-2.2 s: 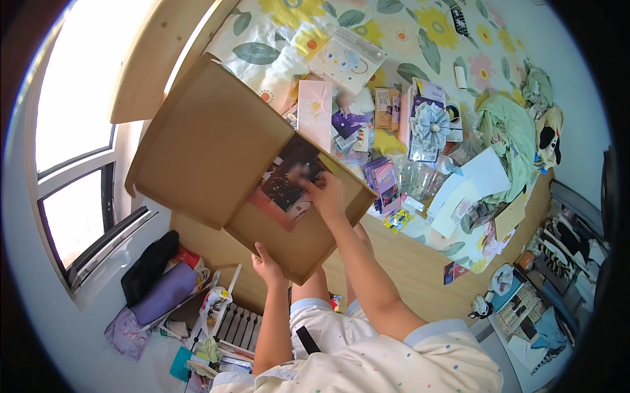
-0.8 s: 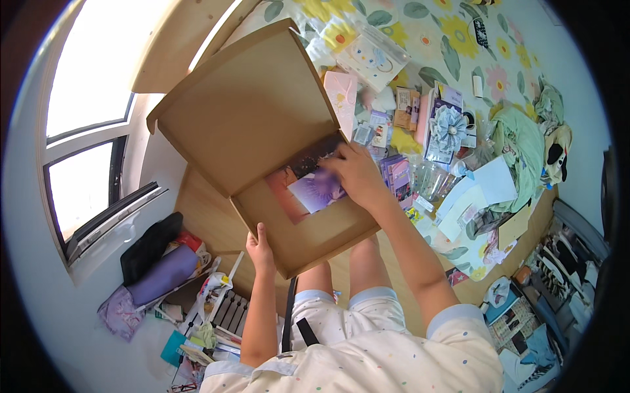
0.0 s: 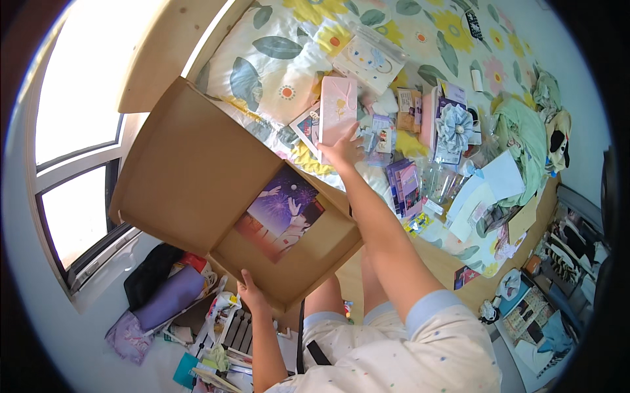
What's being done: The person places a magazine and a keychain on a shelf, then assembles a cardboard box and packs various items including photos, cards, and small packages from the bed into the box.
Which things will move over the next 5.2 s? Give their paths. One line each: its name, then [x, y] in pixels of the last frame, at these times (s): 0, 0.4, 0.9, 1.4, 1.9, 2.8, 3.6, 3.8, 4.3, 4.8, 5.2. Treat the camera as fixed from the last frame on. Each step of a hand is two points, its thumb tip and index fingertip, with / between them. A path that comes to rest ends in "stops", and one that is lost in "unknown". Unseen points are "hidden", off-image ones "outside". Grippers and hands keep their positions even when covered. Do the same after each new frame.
brown cardboard box: [244, 206] [238, 219] [234, 212] [250, 204] [276, 190] [292, 170] [294, 171] [292, 173] [289, 179] [281, 190] [245, 200]
large dark red portrait photo: [271, 228] [263, 242] [257, 234] [273, 229] [300, 221] [380, 175] [388, 182] [336, 235] [383, 192] [316, 243] [294, 220]
purple fireworks photo: [282, 199] [271, 211] [267, 203] [286, 199] [316, 187] hidden hidden hidden hidden hidden hidden
long pink envelope: [338, 118] [324, 119] [333, 100] stops
lavender illustrated cards: [380, 139] [380, 139] [376, 138] [385, 147] [423, 167] [356, 214] [351, 209] [341, 216] [346, 230] [348, 227] [289, 206]
white card with red figure: [382, 140] [382, 140] [382, 140] [382, 140] [381, 164] stops
left hand: [243, 271]/[247, 265] [239, 279]/[242, 274] [236, 272]/[238, 267] [243, 267]/[247, 263] [266, 255]/[268, 252] [301, 256]/[304, 246] [295, 261]/[298, 252] [293, 264]/[297, 255] [287, 266]/[292, 258] [276, 272]/[283, 265] [247, 273]/[251, 264]
right hand: [323, 145]/[363, 123] [303, 152]/[349, 131] [377, 150]/[398, 142] [380, 159]/[390, 153] [413, 181]/[421, 171] [328, 221]/[345, 196] [321, 214]/[351, 175] [332, 184]/[372, 153] [311, 219]/[338, 179] [313, 209]/[323, 180] [416, 200]/[413, 206]

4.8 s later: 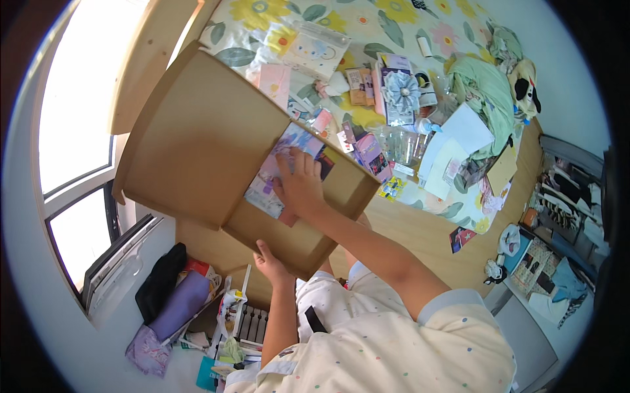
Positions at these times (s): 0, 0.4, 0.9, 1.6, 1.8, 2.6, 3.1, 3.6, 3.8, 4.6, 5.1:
brown cardboard box: [254, 172] [227, 188] [231, 192] [255, 166] [262, 163] [253, 164] [259, 161] [250, 161] [241, 154] [226, 130] [225, 131]
large dark red portrait photo: [290, 213] [271, 199] [271, 202] [291, 207] [303, 211] [291, 212] [292, 215] [281, 214] [278, 201] [276, 152] [275, 148]
lavender illustrated cards: [282, 169] [251, 184] [250, 188] [287, 166] hidden hidden hidden hidden hidden hidden hidden
stack of pink and purple banners: [370, 154] [370, 154] [371, 152] [341, 170] [300, 168] [280, 167] [287, 167] [271, 172] [260, 164] [251, 132] [249, 128]
left hand: [259, 242]/[266, 238] [237, 250]/[240, 245] [238, 248]/[242, 244] [260, 232]/[266, 228] [268, 234]/[272, 230] [262, 234]/[266, 230] [262, 234]/[261, 229] [251, 230]/[254, 226] [241, 227]/[244, 224] [233, 193]/[236, 192] [232, 191]/[238, 189]
right hand: [279, 181]/[282, 155] [379, 164]/[380, 171] [373, 155]/[366, 156] [347, 177]/[355, 166] [303, 177]/[309, 173] [284, 181]/[302, 161] [280, 182]/[299, 148] [261, 182]/[276, 148] [282, 154]/[293, 131] [347, 100]/[371, 88] [361, 97]/[370, 87]

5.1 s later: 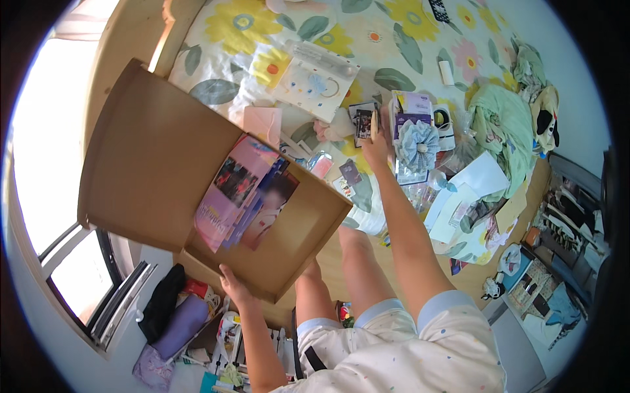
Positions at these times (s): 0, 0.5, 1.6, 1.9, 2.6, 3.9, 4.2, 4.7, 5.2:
brown cardboard box: [209, 192] [221, 188] [207, 176] [205, 181] [201, 195] [178, 231] [172, 229] stops
large dark red portrait photo: [266, 210] [279, 207] [255, 216] [250, 226] [251, 239] [240, 279] [233, 279] [231, 280] [242, 268]
stack of pink and purple banners: [234, 192] [246, 187] [235, 179] [234, 187] [234, 194] [220, 231] [210, 226] stops
brown envelope with label: [374, 126] [293, 250] [299, 202] [294, 209] [295, 224] [291, 307] [279, 303] [276, 304] [289, 291]
blue and white anime postcards: [362, 123] [362, 123] [367, 130] [364, 133] [383, 161] [271, 279] [263, 264] [261, 259] [274, 237]
light blue photo card: hidden [289, 227] [281, 195] [278, 201] [279, 210] [269, 301] [252, 279] [244, 295] [216, 329]
left hand: [221, 265]/[228, 256] [225, 263]/[230, 257] [218, 254]/[226, 247] [216, 261]/[223, 253] [216, 273]/[222, 264] [208, 302]/[215, 293] [204, 299]/[210, 291] stops
right hand: [367, 137]/[378, 123] [316, 243]/[289, 235] [357, 133]/[386, 126] [357, 138]/[376, 135] [375, 181]/[386, 166] [276, 312]/[257, 282] [278, 282]/[237, 276] [216, 290]/[221, 272] [219, 332]/[212, 314]

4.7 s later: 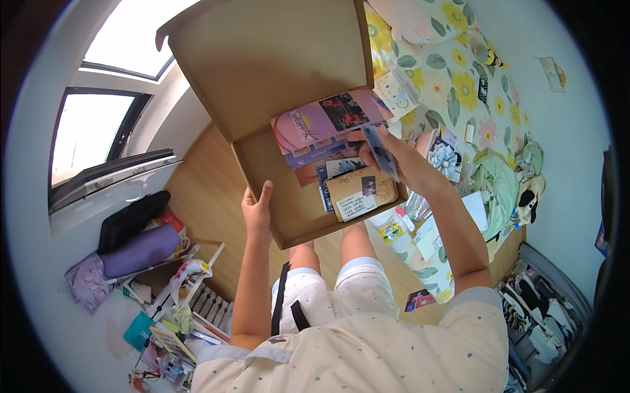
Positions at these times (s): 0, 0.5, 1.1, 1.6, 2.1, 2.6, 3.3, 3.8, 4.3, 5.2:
brown cardboard box: [293, 108] [294, 107] [293, 110] [288, 110] [292, 108] [274, 107] [271, 115] [272, 121] [306, 119] [303, 99]
large dark red portrait photo: [308, 175] [331, 165] [358, 153] [313, 172] [298, 171] [303, 151] [296, 156] [297, 164] [344, 164] [330, 150]
stack of pink and purple banners: [330, 123] [332, 122] [337, 126] [327, 125] [317, 125] [287, 117] [279, 127] [283, 132] [331, 131] [321, 109]
brown envelope with label: [361, 193] [383, 179] [372, 190] [351, 195] [375, 185] [336, 182] [314, 184] [321, 188] [369, 191] [352, 178]
blue and white anime postcards: [335, 173] [357, 159] [358, 165] [335, 172] [317, 178] [304, 189] [290, 201] [294, 204] [301, 202] [316, 197]
light blue photo card: [380, 152] [315, 187] [285, 189] [263, 176] [257, 172] [244, 170] [249, 173] [251, 180] [276, 182] [262, 172]
small dark purple card: [386, 165] [386, 165] [386, 165] [386, 165] [386, 165] [386, 165] [381, 170] [369, 173] [339, 203] [289, 162]
white card with red figure: hidden hidden hidden hidden [381, 175] [381, 175] [381, 175] [372, 182] [353, 195] [429, 263]
left hand: [269, 181]/[268, 181] [268, 182]/[270, 181] [264, 185]/[269, 182] [254, 182]/[263, 183] [258, 176]/[257, 172] [247, 173]/[244, 168] [253, 176]/[249, 173] [255, 181]/[251, 177] [278, 188]/[277, 182] [265, 177]/[264, 168]
right hand: [374, 135]/[356, 139] [323, 187]/[320, 171] [287, 190]/[293, 179] [356, 198]/[356, 178] [329, 195]/[342, 165] [343, 187]/[353, 173] [383, 170]/[382, 175] [372, 175]/[370, 178] [349, 210]/[353, 212] [421, 267]/[423, 261]

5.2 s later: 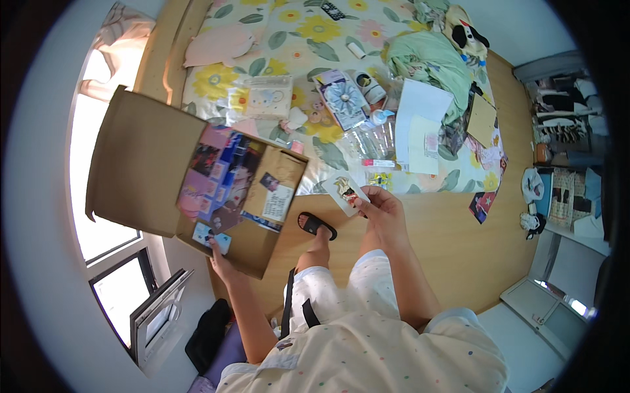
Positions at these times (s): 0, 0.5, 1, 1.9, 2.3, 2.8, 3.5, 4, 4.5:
brown cardboard box: [192, 179] [196, 169] [249, 128] [213, 129] [213, 151] [226, 150] [228, 138] [223, 148] [234, 194]
large dark red portrait photo: [239, 187] [244, 164] [298, 131] [258, 128] [254, 148] [254, 158] [262, 146] [258, 150] [278, 194]
stack of pink and purple banners: [207, 172] [212, 158] [268, 119] [225, 119] [227, 141] [232, 145] [234, 133] [230, 142] [245, 189]
brown envelope with label: [274, 187] [275, 160] [327, 134] [286, 135] [280, 155] [280, 165] [289, 155] [288, 158] [311, 195]
blue and white anime postcards: [262, 222] [267, 199] [319, 172] [277, 168] hidden hidden hidden hidden hidden
light blue photo card: [212, 238] [224, 228] [277, 195] [236, 189] [243, 207] [256, 208] [260, 196] [258, 204] [277, 243]
small dark purple card: [225, 217] [228, 204] [280, 172] [240, 170] [243, 188] [250, 195] [257, 183] [255, 189] [276, 227]
white card with red figure: [345, 193] [439, 170] [499, 137] [458, 167] [430, 186] hidden hidden hidden hidden
white paper sheets: [421, 123] [421, 123] [421, 123] [421, 123] [421, 123] [417, 125] [432, 119] [467, 93] [442, 85]
left hand: [212, 239]/[215, 234] [226, 228]/[228, 219] [280, 194]/[279, 186] [239, 187]/[242, 186] [246, 203]/[250, 200] [259, 206]/[261, 205] [264, 195]/[267, 194] [261, 204]/[263, 200] [277, 239]/[282, 237]
right hand: [358, 200]/[358, 193] [433, 157]/[430, 155] [479, 123]/[475, 119] [462, 162]/[462, 162] [445, 191]/[446, 192] [414, 179]/[410, 182] [431, 175]/[428, 174] [469, 144]/[464, 142] [431, 114]/[431, 116]

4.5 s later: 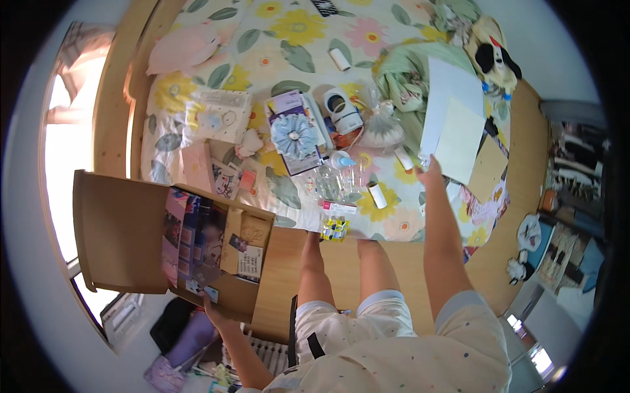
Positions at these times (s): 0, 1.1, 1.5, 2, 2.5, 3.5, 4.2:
brown cardboard box: [169, 241] [195, 264] [198, 278] [201, 280] [193, 285] [188, 218] [193, 207]
large dark red portrait photo: [212, 241] [257, 270] [248, 278] [255, 278] [245, 280] [233, 187] [238, 177]
stack of pink and purple banners: [180, 236] [229, 268] [218, 277] [226, 283] [215, 286] [208, 200] [212, 182]
brown envelope with label: [245, 244] [283, 272] [276, 275] [279, 277] [273, 278] [263, 176] [263, 171]
light blue photo card: [203, 291] [240, 313] [235, 318] [235, 316] [231, 317] [224, 258] [223, 242]
small dark purple card: [204, 275] hidden hidden hidden hidden [231, 236] hidden
white paper sheets: [454, 120] [438, 127] stops
white framed film card: hidden [229, 156] [229, 156] [245, 159] [259, 154] [179, 201] [178, 232]
left hand: [201, 290]/[211, 281] [231, 312]/[230, 310] [224, 317]/[228, 316] [222, 315]/[223, 317] [220, 316]/[223, 317] [224, 258]/[226, 258] [226, 247]/[230, 247]
right hand: [428, 153]/[427, 155] [237, 234]/[237, 227] [259, 165]/[258, 158] [269, 165]/[271, 164] [282, 153]/[283, 151] [245, 202]/[245, 195] [238, 224]/[231, 211]

